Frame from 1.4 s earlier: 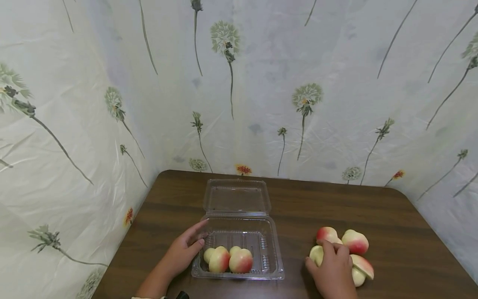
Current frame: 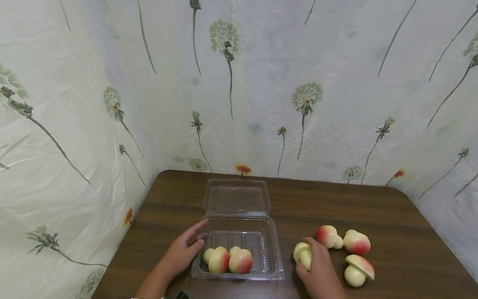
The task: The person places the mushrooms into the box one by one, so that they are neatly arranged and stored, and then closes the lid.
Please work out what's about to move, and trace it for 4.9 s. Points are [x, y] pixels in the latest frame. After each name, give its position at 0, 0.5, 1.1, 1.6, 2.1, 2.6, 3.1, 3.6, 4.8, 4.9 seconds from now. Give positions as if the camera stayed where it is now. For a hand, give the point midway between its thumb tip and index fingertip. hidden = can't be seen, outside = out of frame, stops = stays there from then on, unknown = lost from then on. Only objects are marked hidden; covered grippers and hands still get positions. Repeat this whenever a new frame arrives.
cream and red toy mushroom: [304, 255] [304, 253] [303, 250] [303, 249] [300, 251] [297, 251] [288, 256] [279, 256] [260, 253] [260, 254]
right hand: [309, 246] [311, 245] [306, 241] [309, 242] [306, 239] [303, 241] [291, 244] [281, 245] [261, 247] [262, 248]

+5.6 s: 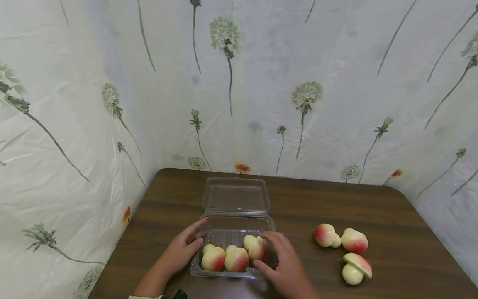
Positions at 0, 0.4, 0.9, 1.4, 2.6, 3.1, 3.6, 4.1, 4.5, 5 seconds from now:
cream and red toy mushroom: [255, 248] [252, 247] [253, 246] [252, 249] [260, 263] stops
cream and red toy mushroom: [327, 236] [327, 236] [327, 236] [327, 236] [327, 236] [327, 236] [323, 233] [316, 232] [313, 230] [309, 229]
cream and red toy mushroom: [355, 241] [355, 241] [355, 241] [355, 241] [355, 241] [355, 241] [355, 241] [355, 241] [356, 241] [342, 236]
right hand: [265, 244] [260, 248] [259, 236] [256, 244] [302, 221] [321, 219] [325, 224] [319, 225] [313, 221] [309, 219]

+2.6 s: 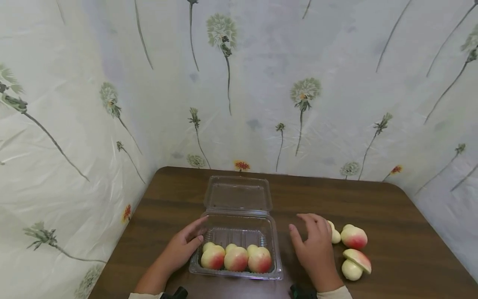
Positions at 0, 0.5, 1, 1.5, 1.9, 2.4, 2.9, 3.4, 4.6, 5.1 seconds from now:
cream and red toy mushroom: [332, 233] [332, 233] [321, 231] [314, 229] [311, 227] [306, 226] [304, 226] [303, 227] [277, 226] [251, 225]
cream and red toy mushroom: [354, 237] [354, 237] [354, 237] [354, 237] [353, 238] [340, 232] stops
right hand: [300, 218] [320, 216] [324, 221] [318, 222] [312, 218] [307, 216] [307, 215] [304, 218] [281, 218] [256, 217]

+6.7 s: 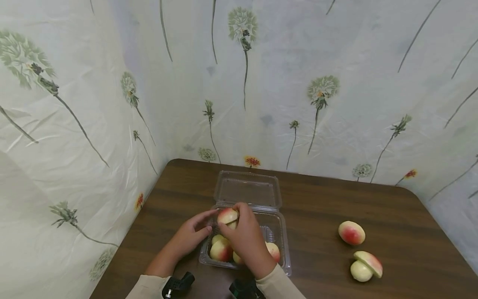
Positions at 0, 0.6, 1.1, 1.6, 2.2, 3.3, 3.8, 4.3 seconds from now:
cream and red toy mushroom: [352, 233] [352, 233] [352, 233] [352, 233] [352, 233] [352, 233] [367, 238] [371, 236]
cream and red toy mushroom: [366, 266] [366, 266] [366, 266] [366, 266] [366, 266] [366, 266] [366, 266] [377, 273]
right hand: [236, 213] [234, 219] [238, 216] [257, 207] [282, 213] [330, 212] [347, 213] [361, 216]

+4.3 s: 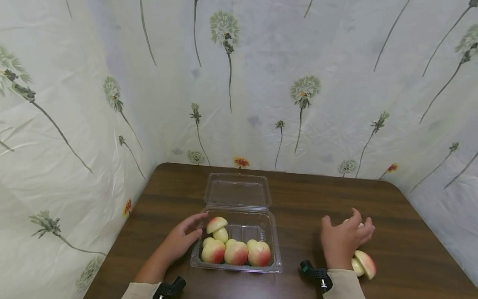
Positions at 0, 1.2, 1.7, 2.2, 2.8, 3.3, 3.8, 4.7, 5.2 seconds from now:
cream and red toy mushroom: [356, 229] [342, 223] [330, 217] [322, 214] stops
right hand: [346, 211] [345, 217] [333, 211] [328, 207] stops

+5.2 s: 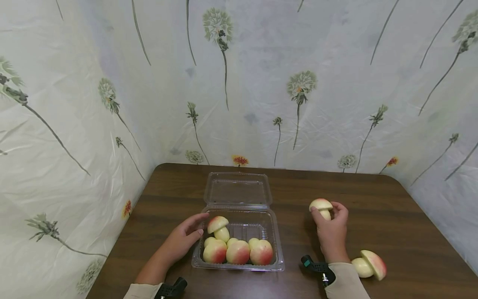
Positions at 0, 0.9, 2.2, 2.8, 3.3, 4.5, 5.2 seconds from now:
cream and red toy mushroom: [321, 208] [320, 209] [315, 208] [311, 209] [309, 208] [298, 211] [294, 212]
right hand: [328, 202] [324, 200] [319, 201] [315, 202] [313, 201] [302, 204] [299, 206]

